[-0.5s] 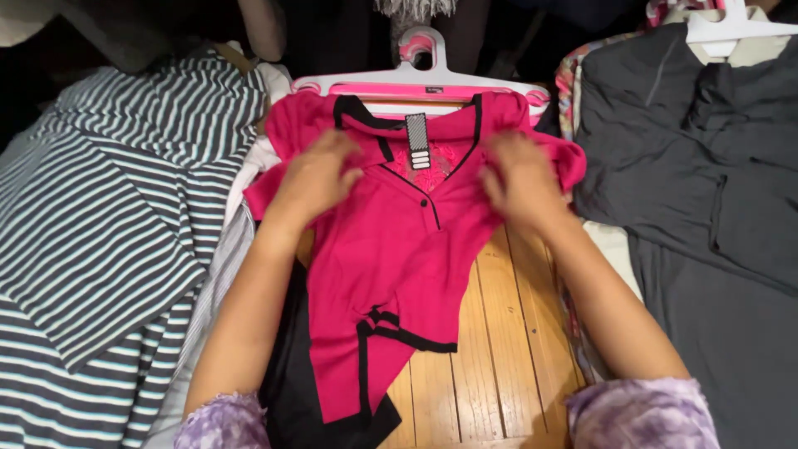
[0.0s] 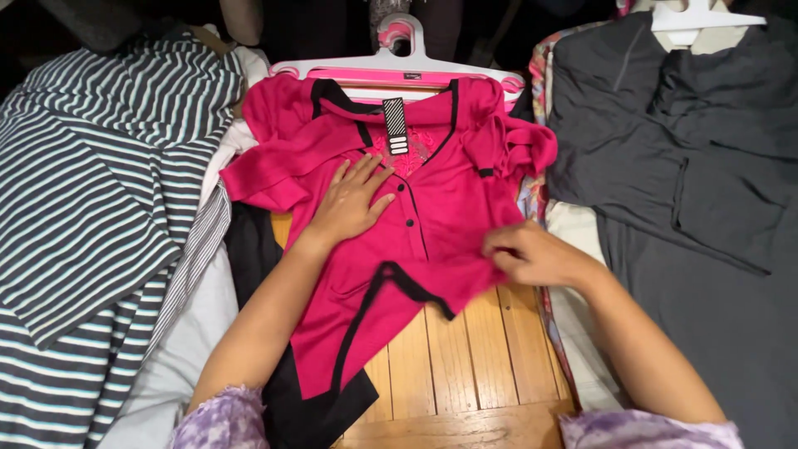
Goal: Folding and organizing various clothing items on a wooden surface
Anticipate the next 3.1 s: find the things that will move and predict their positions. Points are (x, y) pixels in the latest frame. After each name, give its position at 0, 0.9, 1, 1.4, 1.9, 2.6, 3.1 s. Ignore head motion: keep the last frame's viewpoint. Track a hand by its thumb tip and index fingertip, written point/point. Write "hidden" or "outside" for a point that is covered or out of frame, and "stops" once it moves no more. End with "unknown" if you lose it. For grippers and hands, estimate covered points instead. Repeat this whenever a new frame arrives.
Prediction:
pink cardigan with black trim: (399, 231) (410, 238) (409, 240) stops
left hand: (392, 198)/(393, 172) (402, 194)/(404, 187) (400, 193)/(404, 187) (402, 199)/(406, 192) (403, 203)/(410, 191) (421, 225)/(422, 215) (406, 207)/(408, 201)
right hand: (492, 258)/(491, 265) (420, 196)/(412, 185) (415, 202)/(407, 187) (412, 202)/(405, 194) (413, 200)/(409, 193) (434, 175)/(436, 171) (426, 209)/(413, 200)

